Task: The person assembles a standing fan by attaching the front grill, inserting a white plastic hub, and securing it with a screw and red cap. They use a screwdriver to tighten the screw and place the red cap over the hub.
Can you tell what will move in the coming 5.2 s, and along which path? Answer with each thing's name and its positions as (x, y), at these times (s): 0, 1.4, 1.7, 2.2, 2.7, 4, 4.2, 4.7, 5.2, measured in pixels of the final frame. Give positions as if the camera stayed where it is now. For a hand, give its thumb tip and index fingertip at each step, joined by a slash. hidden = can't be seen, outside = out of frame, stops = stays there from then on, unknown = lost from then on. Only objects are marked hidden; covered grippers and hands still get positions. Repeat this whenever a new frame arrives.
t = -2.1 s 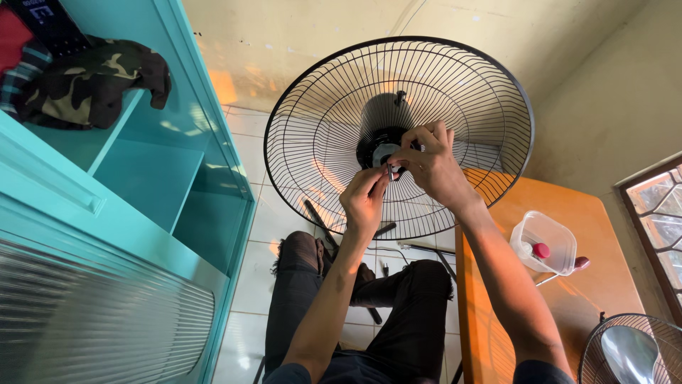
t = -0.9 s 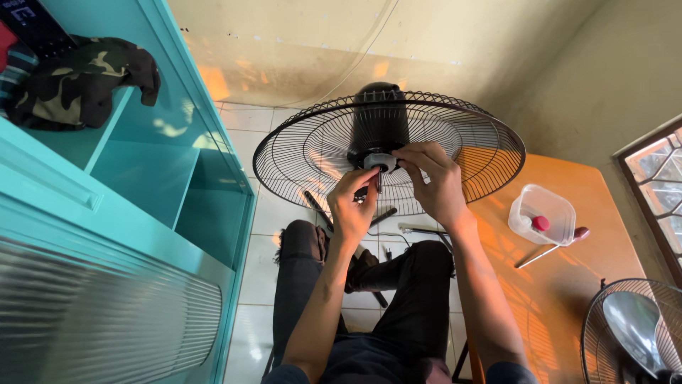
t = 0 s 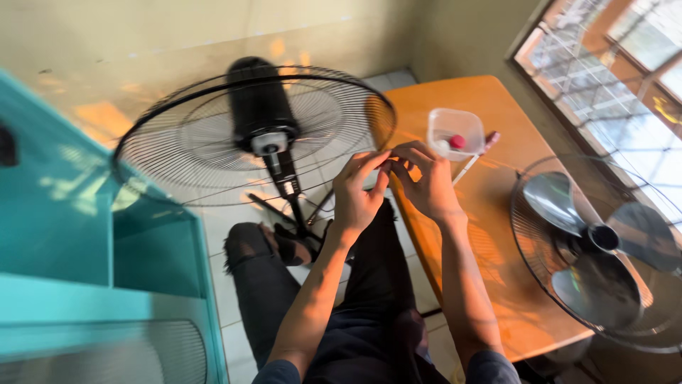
red-handled screwdriver: (478, 155) (478, 155) (496, 159) (492, 143) (313, 147) (310, 142) (300, 156) (308, 144) (305, 137)
left hand: (385, 170)/(387, 150) (467, 191)/(465, 188) (463, 194)/(466, 180) (385, 199)/(384, 189) (277, 173)/(268, 156) (267, 171)/(262, 152) (267, 171)/(264, 153) (264, 171)/(260, 154) (261, 167)/(259, 152)
right hand: (395, 166)/(391, 151) (479, 182)/(483, 176) (481, 176)/(491, 168) (476, 163)/(484, 148) (325, 163)/(318, 145) (318, 154)/(310, 141) (316, 168)/(304, 154) (315, 153)/(306, 139) (306, 153)/(312, 149)

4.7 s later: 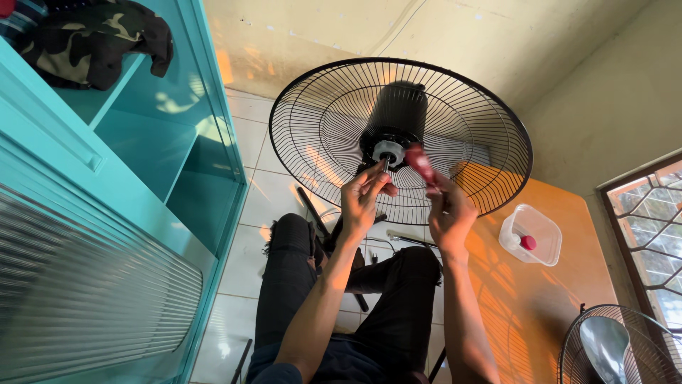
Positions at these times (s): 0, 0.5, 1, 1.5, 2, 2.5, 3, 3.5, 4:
red-handled screwdriver: (426, 174) (429, 167) (418, 166) (406, 168) (407, 170) (406, 167) (422, 166) stops
right hand: (436, 186)/(437, 171) (430, 182)/(438, 182) (422, 184)/(430, 181) (415, 185)/(421, 174) (419, 184)/(420, 170) (423, 183)/(419, 175) (432, 178)/(426, 167) stops

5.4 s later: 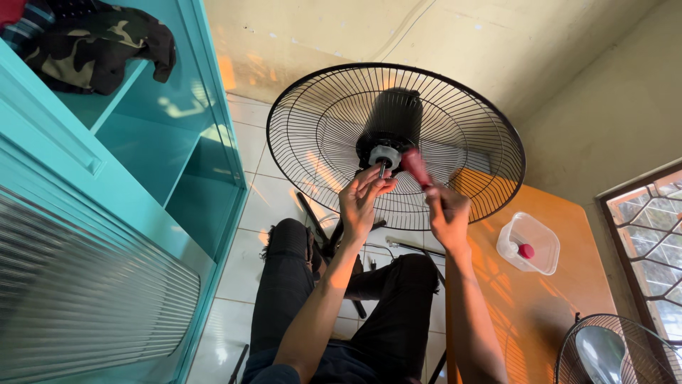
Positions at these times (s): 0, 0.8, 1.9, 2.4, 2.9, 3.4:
red-handled screwdriver: (420, 174) (421, 177) (411, 207) (434, 240) (525, 304) (529, 285)
left hand: (381, 181)/(381, 165) (383, 182)/(382, 168) (381, 194)/(380, 177) (426, 247)/(428, 225) (500, 299)/(501, 291) (500, 295)/(510, 280)
right hand: (431, 184)/(422, 189) (430, 190)/(423, 188) (413, 217)/(422, 214) (430, 247)/(439, 233) (508, 306)/(516, 293) (519, 287)/(524, 277)

